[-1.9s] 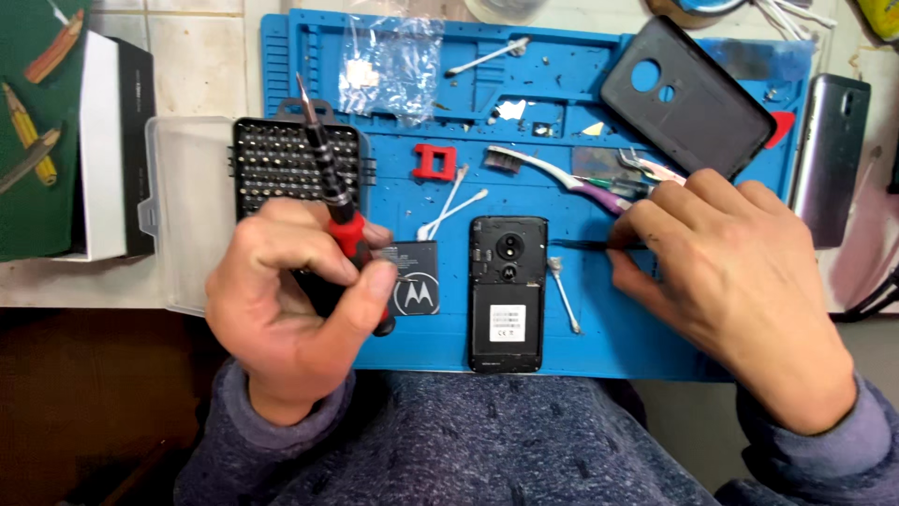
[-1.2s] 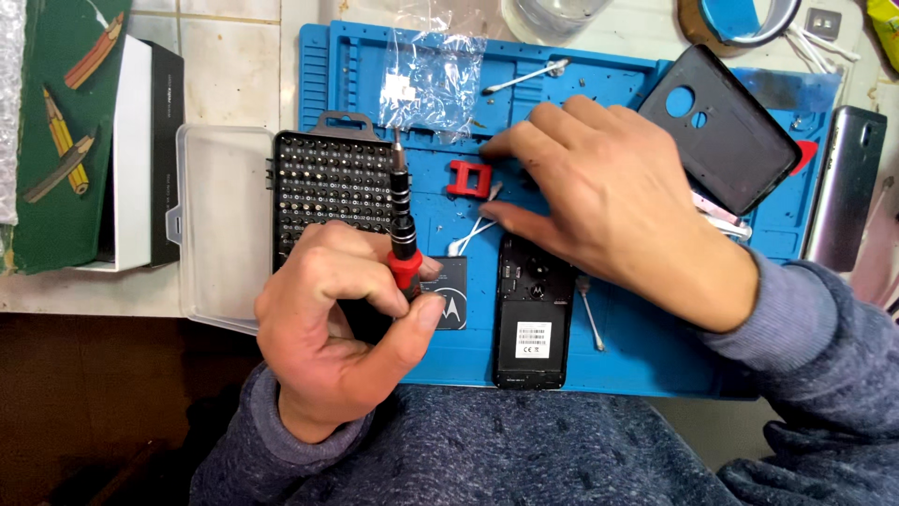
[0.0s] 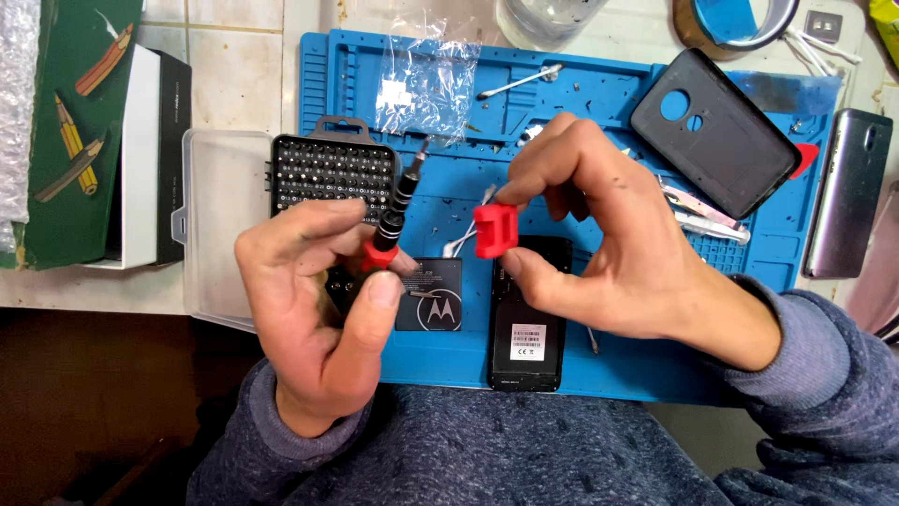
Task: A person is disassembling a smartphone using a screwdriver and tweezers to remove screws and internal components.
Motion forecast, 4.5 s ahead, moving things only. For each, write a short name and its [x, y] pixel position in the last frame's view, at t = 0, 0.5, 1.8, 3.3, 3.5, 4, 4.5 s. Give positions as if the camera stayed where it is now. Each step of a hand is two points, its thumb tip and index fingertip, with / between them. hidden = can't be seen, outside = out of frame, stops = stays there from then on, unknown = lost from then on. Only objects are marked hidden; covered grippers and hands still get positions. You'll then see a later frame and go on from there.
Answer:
red magnetizer block: [496, 231] [537, 221] [557, 252] [559, 292] [531, 272] [594, 146] [466, 186]
small metal screwdriver bit: [424, 146] [433, 146] [448, 155] [452, 159] [453, 161] [445, 158] [444, 156]
left hand: [381, 277]/[336, 220] [385, 279]/[357, 215] [397, 280]/[372, 218] [398, 281]/[374, 220] [400, 280]/[376, 219] [395, 277]/[370, 217] [393, 276]/[367, 215]
right hand: [505, 250]/[513, 199] [569, 240]/[530, 188] [588, 240]/[551, 227] [596, 286]/[566, 245] [550, 288]/[587, 234] [576, 164]/[656, 109] [466, 207]/[451, 145]

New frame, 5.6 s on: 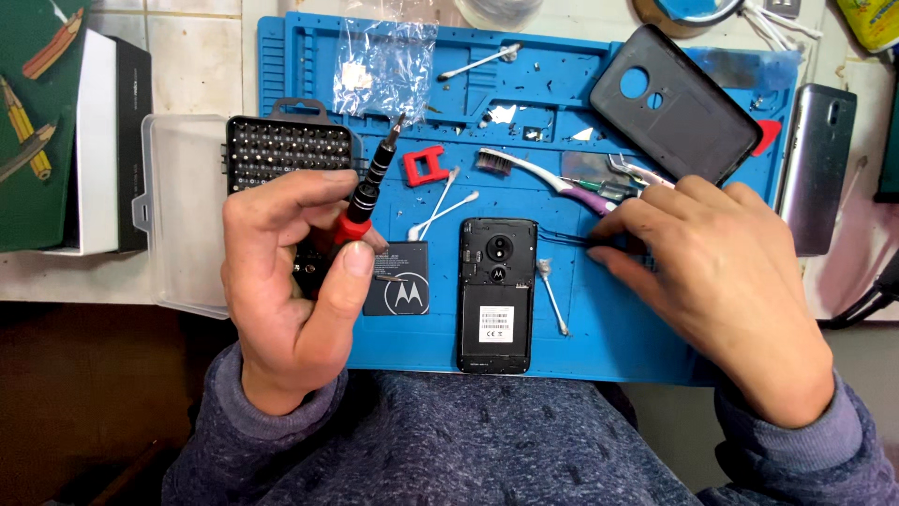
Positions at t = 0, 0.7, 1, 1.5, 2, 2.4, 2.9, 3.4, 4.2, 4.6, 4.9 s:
red and black screwdriver: [350, 229] [349, 233] [350, 238] [353, 240] [354, 238] [357, 236] [351, 258] [394, 268] [401, 282] [399, 282] [405, 287]
black curved tweezers: [590, 242] [564, 206] [542, 201] [532, 197] [536, 217] [555, 255] [533, 281] [536, 286] [543, 306] [545, 309] [544, 315]
small metal screwdriver bit: [399, 124] [400, 136] [405, 146] [413, 158] [415, 153] [415, 145] [370, 194] [443, 229] [461, 264] [455, 260] [459, 273]
tiny silver screw: hidden hidden hidden hidden hidden hidden [477, 250] [479, 256] [482, 279] [485, 282] [489, 287]
left hand: [357, 246]/[332, 186] [353, 252]/[328, 193] [354, 259]/[330, 200] [353, 262]/[335, 204] [356, 261]/[338, 202] [362, 257]/[341, 196] [407, 249]/[396, 192] [470, 259]/[457, 242] [486, 279]/[473, 259] [490, 285]/[476, 258] [490, 288]/[482, 270]
right hand: [599, 255]/[611, 238] [574, 209]/[565, 202] [530, 204]/[542, 188] [515, 197]/[539, 191] [526, 210]/[547, 215] [546, 237]/[588, 278] [523, 266]/[559, 311] [524, 272]/[560, 318] [537, 289]/[566, 338] [538, 298]/[567, 340] [542, 303]/[573, 348]

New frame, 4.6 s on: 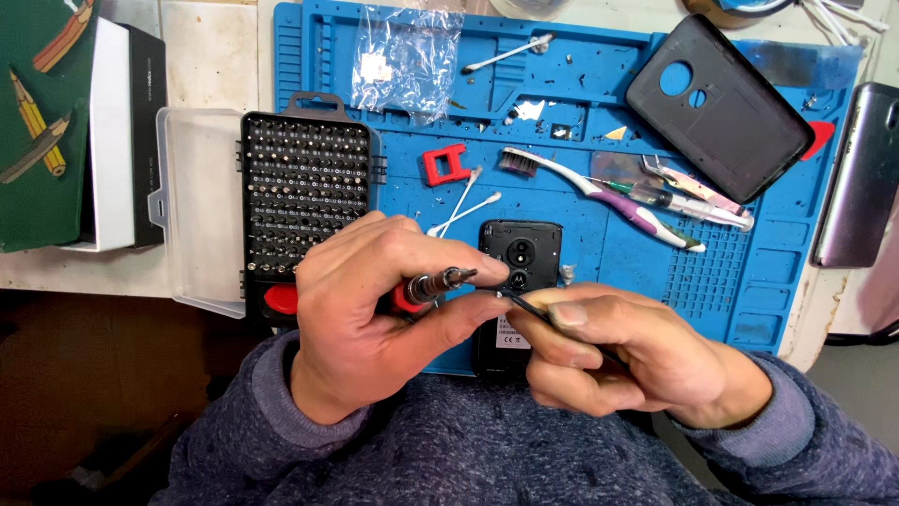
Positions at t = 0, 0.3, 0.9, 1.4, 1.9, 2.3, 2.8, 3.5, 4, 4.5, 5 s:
red and black screwdriver: [409, 295] [415, 302] [410, 294] [289, 288] [295, 258] [304, 257] [315, 257] [427, 298] [451, 352] [323, 367] [322, 359]
black curved tweezers: [562, 325] [561, 332] [560, 322] [554, 209] [547, 204] [551, 205] [530, 189] [650, 251] [673, 263] [659, 267] [535, 259]
small metal screwdriver bit: [468, 273] [472, 288] [443, 266] [219, 219] [245, 183] [256, 179] [294, 176] [557, 277] [564, 298] [531, 293] [476, 260]
left hand: [504, 302]/[490, 272] [505, 307]/[496, 285] [500, 318]/[488, 279] [392, 305]/[353, 222] [382, 260]/[350, 196] [387, 258]/[360, 194] [394, 253]/[368, 189] [481, 287]/[501, 227] [490, 351]/[513, 286] [383, 347]/[405, 321] [422, 344]/[419, 323]
right hand: [555, 315]/[584, 358] [559, 321]/[589, 367] [567, 321]/[596, 366] [547, 214]/[589, 234] [545, 198]/[585, 217] [542, 204]/[594, 225] [521, 197]/[543, 180] [562, 297]/[575, 243] [566, 313]/[584, 275] [560, 286]/[575, 246] [472, 297]/[482, 276]

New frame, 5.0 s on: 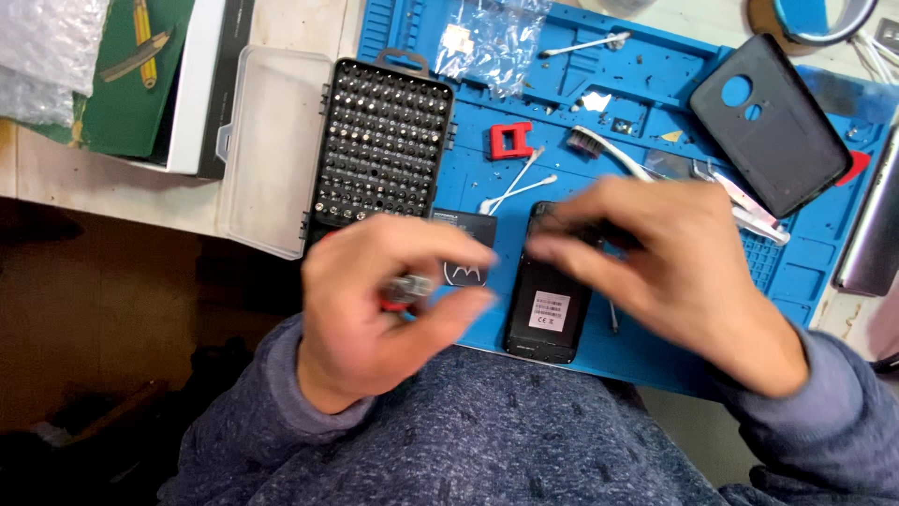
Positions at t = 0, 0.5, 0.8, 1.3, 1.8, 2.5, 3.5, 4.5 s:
red and black screwdriver: [396, 297] [318, 258] [358, 285] [497, 246] [716, 166] [698, 180] [680, 232] [641, 234]
black curved tweezers: [604, 232] [509, 177] [571, 183] [705, 194] outside outside [867, 241] [802, 235]
small metal screwdriver bit: [531, 236] [485, 208] [462, 194] [462, 194] [462, 194] [462, 194] hidden hidden
small metal screwdriver bit: [451, 244] [451, 244] hidden hidden hidden hidden [579, 227] [549, 231]
left hand: [495, 294]/[492, 276] [333, 258]/[348, 242] [376, 284]/[434, 245] [457, 269]/[504, 222] [464, 250]/[450, 255] [446, 216]/[445, 261] [554, 231]/[546, 233] [550, 237]/[544, 244]
right hand: [538, 262]/[546, 245] [472, 187]/[487, 177] [470, 178]/[470, 168] [630, 251]/[559, 230] [860, 211]/[802, 182] [859, 215]/[818, 199] [815, 256]/[790, 225] [753, 251]/[735, 233]

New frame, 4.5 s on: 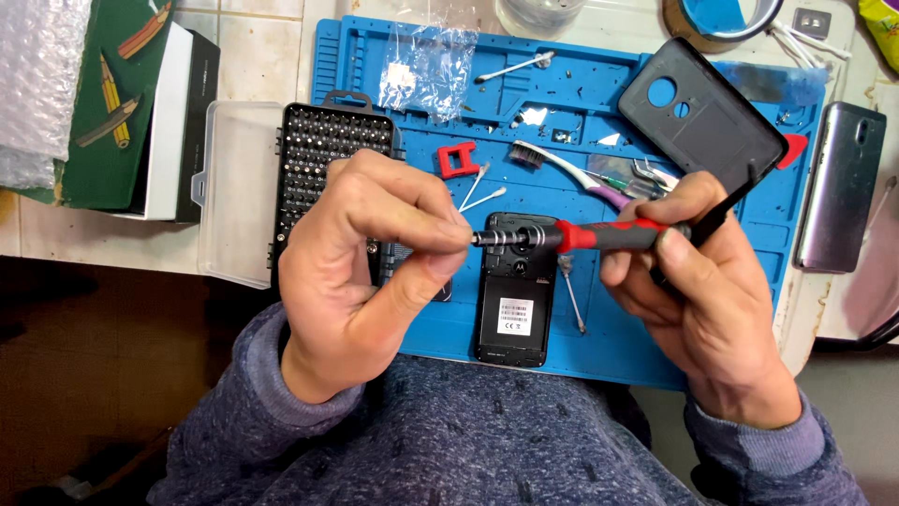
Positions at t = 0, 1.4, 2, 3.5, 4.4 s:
red and black screwdriver: [572, 236] [453, 229] [447, 231] [447, 228] [453, 261]
black curved tweezers: [709, 222] [582, 198] [560, 190] [576, 206] [629, 261]
small metal screwdriver bit: [471, 240] [461, 212] [458, 221] [462, 211] [558, 253]
left hand: [456, 245]/[450, 252] [469, 235]/[457, 218] [462, 233]/[455, 220] [459, 230]/[456, 216] [493, 266]/[510, 229]
right hand: [669, 241]/[654, 226] [571, 214]/[579, 183] [557, 204]/[565, 189] [581, 212]/[587, 218] [618, 265]/[612, 297]

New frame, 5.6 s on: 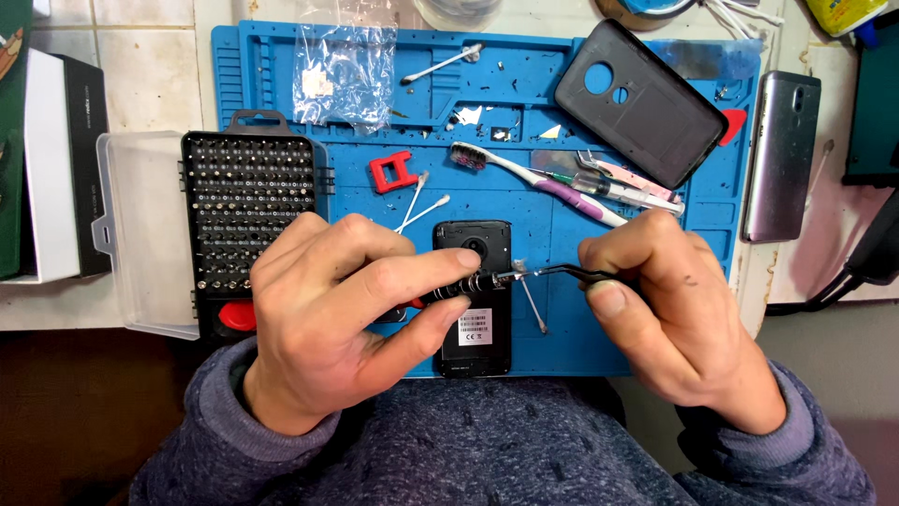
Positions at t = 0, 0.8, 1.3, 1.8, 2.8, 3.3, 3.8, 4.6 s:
red and black screwdriver: [410, 301] [408, 298] [440, 275] [487, 289] [581, 266] [595, 282] [611, 289] [618, 282]
black curved tweezers: [607, 278] [603, 273] [575, 240] [564, 231] stops
small metal screwdriver bit: [523, 274] [523, 267] [466, 239] [437, 231] [450, 239] [450, 263] [466, 267] [479, 264]
tiny silver screw: [538, 273] [532, 265] [471, 228] hidden hidden hidden hidden hidden
left hand: [459, 289]/[467, 258] [459, 283]/[467, 256] [456, 280]/[453, 255] [475, 295]/[477, 265] [424, 270]/[416, 239] [430, 272]/[428, 250] [448, 270]/[443, 261] [452, 280]/[445, 258]
right hand: [609, 289]/[598, 280] [602, 287]/[596, 271] [555, 236]/[577, 226] [505, 370]/[502, 289] [595, 292]/[628, 254] [617, 305]/[645, 257] [641, 309]/[676, 271] [694, 319]/[756, 285]

